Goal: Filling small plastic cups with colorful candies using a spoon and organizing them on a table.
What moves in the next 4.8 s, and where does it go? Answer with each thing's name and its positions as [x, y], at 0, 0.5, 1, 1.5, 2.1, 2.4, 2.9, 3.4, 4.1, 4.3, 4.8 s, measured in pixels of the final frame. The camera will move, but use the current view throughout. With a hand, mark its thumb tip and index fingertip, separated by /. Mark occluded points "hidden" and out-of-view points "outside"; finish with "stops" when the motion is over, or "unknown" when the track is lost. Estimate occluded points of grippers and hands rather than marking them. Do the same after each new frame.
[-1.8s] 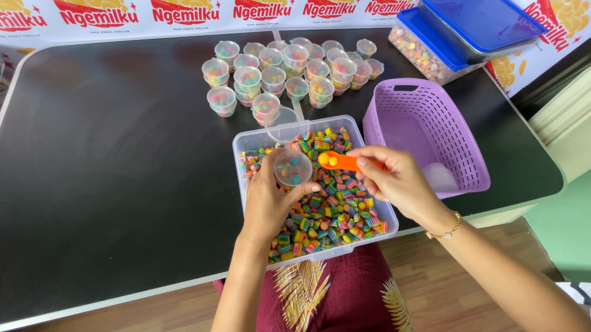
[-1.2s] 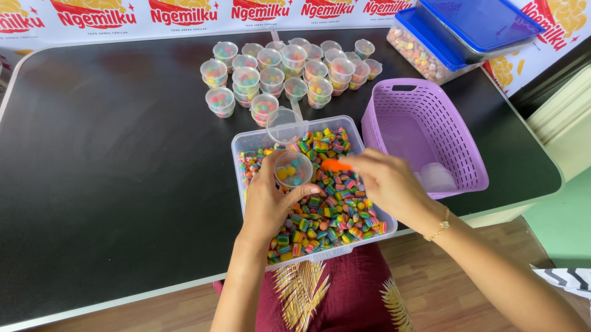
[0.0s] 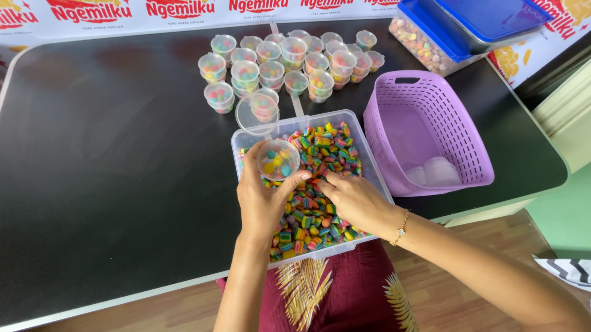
orange plastic spoon: [317, 183] [330, 186] [333, 183] [327, 182] [331, 184] [325, 173] [325, 183] [326, 183] [321, 179] [316, 179] [316, 186]
left hand: [311, 172]/[260, 139] [313, 173]/[262, 139] [312, 171]/[262, 138] [311, 171]/[261, 137] [311, 174]/[262, 138] [310, 173]/[262, 140] [311, 174]/[264, 140] [311, 171]/[264, 138] [312, 173]/[262, 140] [313, 174]/[266, 141] [316, 174]/[273, 140]
right hand: [335, 193]/[321, 186] [340, 183]/[331, 180] [346, 183]/[335, 175] [340, 182]/[336, 175] [340, 183]/[333, 176] [355, 178]/[330, 170] [339, 182]/[325, 177] [342, 181]/[330, 177] [334, 178]/[324, 174] [322, 180]/[314, 174] [328, 187]/[315, 183]

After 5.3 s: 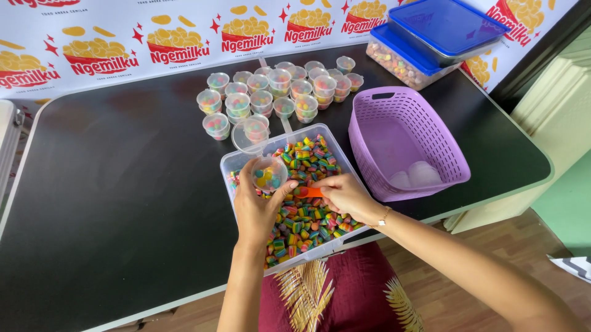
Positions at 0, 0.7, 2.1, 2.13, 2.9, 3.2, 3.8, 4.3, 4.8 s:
orange plastic spoon: [312, 192] [286, 162] [308, 194] [307, 194] [310, 164] [293, 165] [297, 177] [295, 173] [305, 170]
left hand: [298, 182]/[256, 158] [306, 191]/[270, 158] [296, 181]/[254, 158] [296, 181]/[254, 157] [314, 198]/[279, 161] [313, 197]/[277, 159] [315, 199]/[279, 158] [316, 202]/[280, 159] [305, 206]/[273, 160]
right hand: [324, 189]/[315, 186] [324, 171]/[293, 160] [316, 190]/[310, 188] [316, 189]/[311, 188] [329, 166]/[316, 157] [327, 175]/[302, 165] [339, 178]/[309, 178] [338, 179]/[305, 175] [339, 180]/[320, 169]

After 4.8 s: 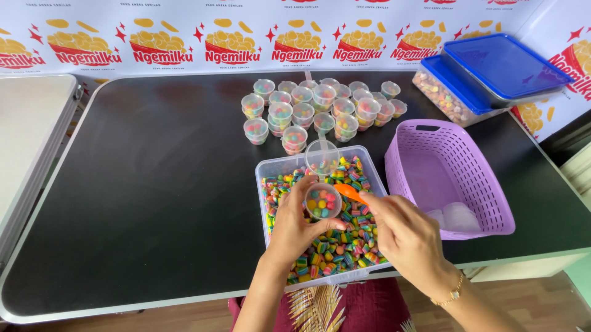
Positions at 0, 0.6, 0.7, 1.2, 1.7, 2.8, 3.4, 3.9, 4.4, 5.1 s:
orange plastic spoon: [351, 193] [378, 239] [379, 237] [383, 230] [383, 230] [383, 230] [383, 230] [383, 230] [383, 230] [377, 234]
small clear plastic cup with hinged lid: [322, 202] [318, 200] [324, 207] [338, 217] [343, 219] [347, 219] [346, 118] stops
small clear plastic cup with hinged lid: [460, 217] [460, 217] [460, 217] [460, 217] [460, 217] [460, 217] [460, 217] [460, 217] [457, 215] [347, 210]
left hand: [343, 229]/[315, 176] [328, 216]/[302, 165] [332, 226]/[313, 167] [340, 232]/[326, 174] [344, 225]/[341, 210] [351, 226]/[355, 210] [335, 206]/[329, 182] [333, 206]/[328, 183] [336, 214]/[338, 196] [357, 237]/[338, 184]
right hand: [383, 209]/[366, 195] [382, 247]/[380, 232] [377, 240]/[378, 215] [342, 233]/[344, 209] [349, 224]/[350, 208] [358, 230]/[354, 212] [356, 121]/[355, 124] [426, 149]/[425, 156] [443, 201]/[447, 190] [354, 199]/[344, 207]

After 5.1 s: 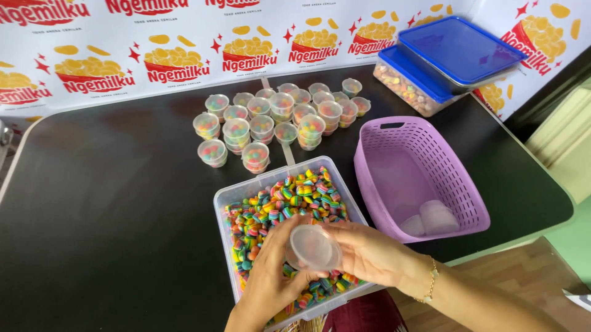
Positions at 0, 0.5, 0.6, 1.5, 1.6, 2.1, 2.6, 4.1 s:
orange plastic spoon: [355, 255] [353, 255] [342, 248] [308, 227] [298, 195] [257, 203] [302, 241] [258, 197]
small clear plastic cup with hinged lid: [312, 247] [235, 218] [232, 216] [229, 219] [228, 219] [225, 220] stops
left hand: [327, 275]/[298, 218] [260, 222]/[225, 207] [255, 220]/[225, 206] [253, 224]/[221, 208] [253, 224]/[222, 208] [248, 225]/[220, 209] [245, 226]/[216, 211] [250, 226]/[211, 211]
right hand: [322, 227]/[312, 236] [361, 267]/[371, 256] [359, 250]/[362, 252] [345, 218]/[319, 224] [337, 197]/[304, 191] [281, 198]/[254, 202] [319, 233]/[312, 237] [275, 193]/[263, 196]

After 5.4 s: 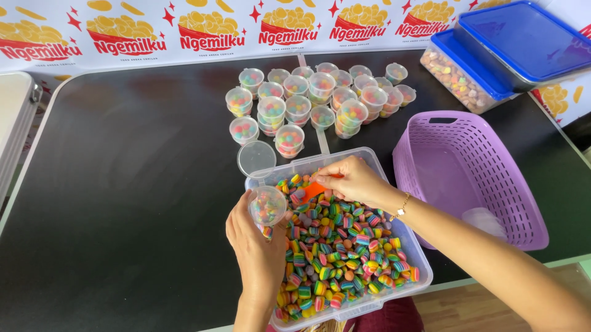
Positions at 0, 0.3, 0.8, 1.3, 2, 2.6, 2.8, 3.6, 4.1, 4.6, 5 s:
orange plastic spoon: [315, 189] [325, 197] [343, 201] [338, 191] [304, 195] [305, 199] [305, 195] [284, 187] [271, 186] [273, 190] [282, 197]
small clear plastic cup with hinged lid: [267, 206] [269, 206] [272, 207] [271, 207] [266, 207] [266, 207] [265, 207] [245, 212] [243, 216] [243, 218] [264, 210]
left hand: [287, 215]/[250, 193] [289, 216]/[253, 194] [292, 216]/[257, 194] [291, 216]/[255, 194] [281, 217]/[247, 195] [282, 215]/[247, 195] [283, 216]/[246, 196] [267, 218]/[221, 205] [264, 222]/[222, 208] [264, 225]/[222, 211] [284, 218]/[248, 198]
right hand: [316, 181]/[310, 178] [328, 189]/[320, 189] [346, 193]/[341, 196] [345, 183]/[339, 182] [306, 186]/[301, 190] [305, 186]/[315, 202] [309, 183]/[307, 190] [293, 180]/[285, 184] [280, 181]/[274, 182] [285, 186]/[277, 183] [312, 194]/[284, 187]

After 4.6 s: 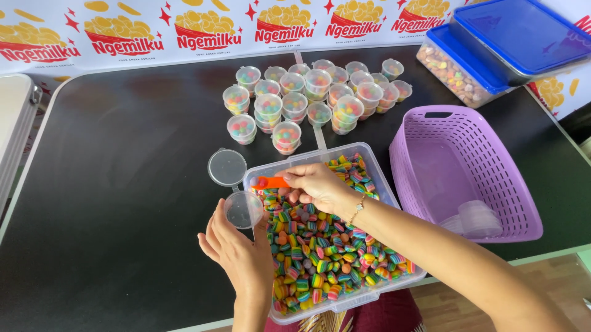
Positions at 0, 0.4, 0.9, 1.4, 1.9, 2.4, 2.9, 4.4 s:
orange plastic spoon: [272, 183] [280, 187] [306, 168] [321, 185] [300, 177] [326, 193] hidden [304, 171]
small clear plastic cup with hinged lid: [243, 209] [263, 201] stops
left hand: [264, 216]/[223, 203] [283, 209]/[247, 190] stops
right hand: [284, 179]/[276, 177] [310, 184]/[282, 178] [339, 168]/[314, 168] [353, 171]/[325, 181] [327, 172]/[302, 172] [356, 191]/[336, 191] [328, 179]/[321, 182] [320, 169]/[311, 164]

